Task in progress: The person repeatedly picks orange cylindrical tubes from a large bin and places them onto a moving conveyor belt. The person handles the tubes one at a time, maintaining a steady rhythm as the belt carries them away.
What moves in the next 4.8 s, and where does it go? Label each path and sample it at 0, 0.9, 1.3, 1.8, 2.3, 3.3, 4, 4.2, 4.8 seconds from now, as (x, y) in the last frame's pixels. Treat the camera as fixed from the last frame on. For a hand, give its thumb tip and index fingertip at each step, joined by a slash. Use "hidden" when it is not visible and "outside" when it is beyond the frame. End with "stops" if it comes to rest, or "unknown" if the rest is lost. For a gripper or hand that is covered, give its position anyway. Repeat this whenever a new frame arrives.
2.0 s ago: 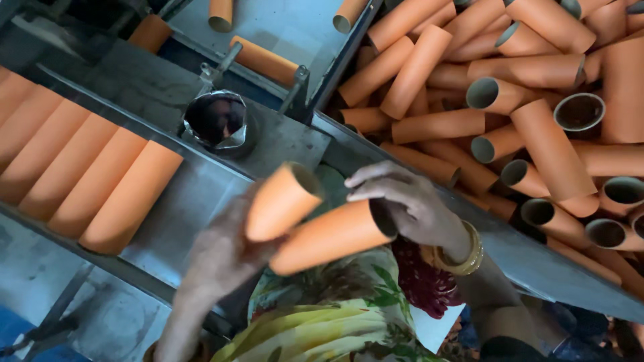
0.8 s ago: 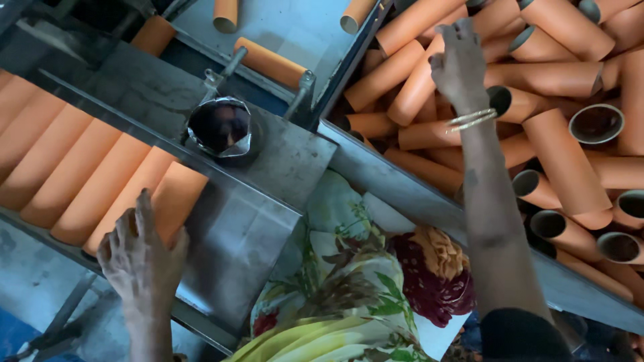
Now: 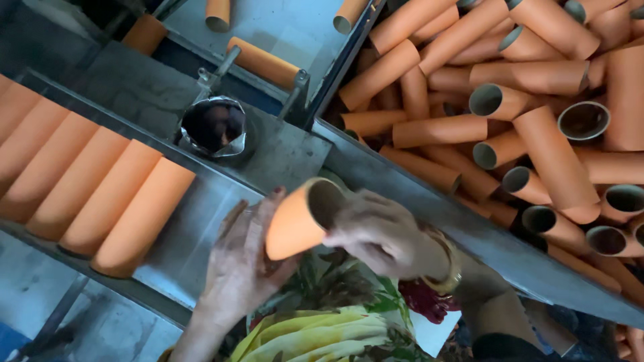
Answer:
orange cardboard tube: (303, 218) (173, 218) (124, 198) stops
orange cardboard tube: (379, 73) (402, 69) (299, 208) (171, 210) (177, 216) hidden hidden hidden hidden
orange cardboard tube: (501, 103) (501, 103) (501, 103) (508, 102) (351, 194) (172, 206) (115, 196) stops
orange cardboard tube: (440, 131) (440, 131) (440, 131) (440, 131) (440, 131) (425, 130) (318, 233) (258, 200) (160, 212)
left hand: (300, 254)/(276, 186) (214, 228)/(176, 185) (285, 241)/(265, 187) (173, 236)/(147, 197) (297, 249)/(277, 196) (180, 228)/(147, 203) (303, 268)/(297, 214) (250, 244)/(227, 195) (194, 238)/(155, 203)
right hand: (339, 244)/(335, 241) (404, 95)/(394, 77) (333, 203)/(314, 195) (489, 120)/(498, 110) (364, 226)/(359, 213) (440, 129)/(463, 108) (358, 249)/(350, 256) (362, 135)/(357, 107) (405, 51)/(428, 13)

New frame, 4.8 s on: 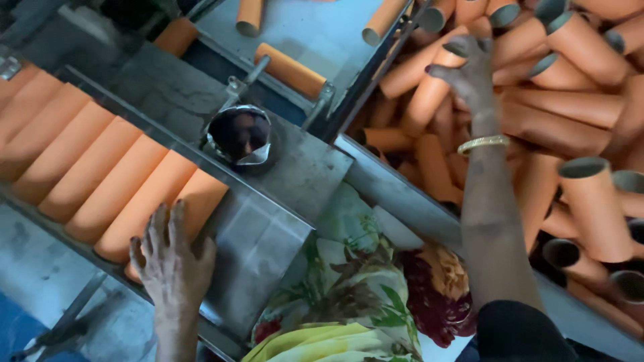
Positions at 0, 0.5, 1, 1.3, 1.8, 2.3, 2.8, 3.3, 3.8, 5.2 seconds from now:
orange cardboard tube: (187, 216) (199, 222) (199, 222) (199, 222) (199, 222) (199, 222) (199, 222) hidden hidden hidden
orange cardboard tube: (416, 65) (463, 111) (274, 218) (190, 218) (70, 139) (70, 139) (70, 139) (70, 139) (70, 139) hidden
orange cardboard tube: (431, 90) (449, 160) (387, 262) (393, 243) (333, 246) (215, 227) (219, 227) (213, 230) (174, 183) (174, 183)
orange cardboard tube: (596, 206) (596, 206) (596, 206) (596, 206) (596, 206) (592, 233) (580, 235) (575, 232) (513, 247) (182, 200)
left hand: (210, 240)/(176, 204) (255, 240)/(227, 194) (263, 254)/(233, 203) (208, 238)/(178, 199) (297, 269)/(286, 212) (213, 251)/(183, 204) (217, 249)/(187, 205) (217, 240)/(187, 207) (269, 258)/(249, 210) (311, 276)/(294, 214)
right hand: (426, 69)/(450, 34) (434, 173)/(473, 129) (379, 269)/(382, 212) (389, 250)/(405, 205) (368, 245)/(383, 192) (501, 192)/(529, 175) (504, 242)/(542, 220) (503, 229)/(522, 213) (553, 259)/(551, 255) (395, 253)/(427, 191)

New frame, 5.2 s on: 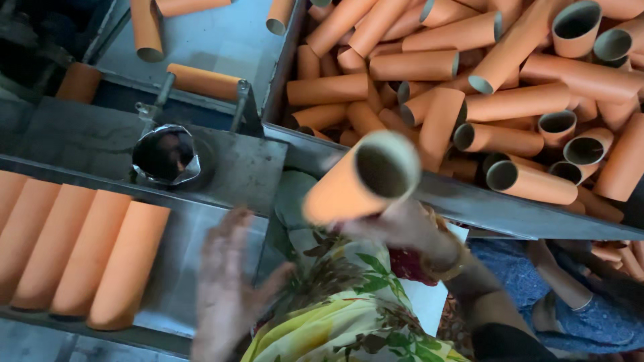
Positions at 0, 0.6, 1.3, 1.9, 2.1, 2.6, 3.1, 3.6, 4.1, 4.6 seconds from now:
orange cardboard tube: (360, 179) (133, 257) (60, 254) stops
orange cardboard tube: (440, 126) (429, 134) (296, 225) (134, 252) (136, 251) (135, 249) (94, 253) (69, 255) (52, 261) (52, 261)
orange cardboard tube: (368, 121) (368, 121) (368, 121) (371, 128) (384, 112) (344, 93) (320, 100) (304, 130) (160, 264) (146, 253)
orange cardboard tube: (328, 89) (328, 89) (328, 89) (328, 89) (328, 89) (328, 89) (297, 101) hidden (85, 280) (99, 245)
left hand: (289, 271)/(247, 218) (155, 282)/(98, 256) (298, 265)/(265, 210) (149, 273)/(104, 255) (153, 272)/(105, 259) (147, 266)/(99, 255) (141, 263)/(89, 249) (100, 274)/(49, 269) (193, 292)/(124, 249) (167, 275)/(103, 255)
right hand: (350, 222)/(360, 154) (434, 98)/(447, 71) (338, 249)/(335, 246) (400, 146)/(383, 122) (413, 115)/(404, 99) (381, 80)/(372, 72) (360, 91)/(344, 80) (359, 117)/(360, 98) (180, 214)/(153, 217) (352, 85)/(345, 68)

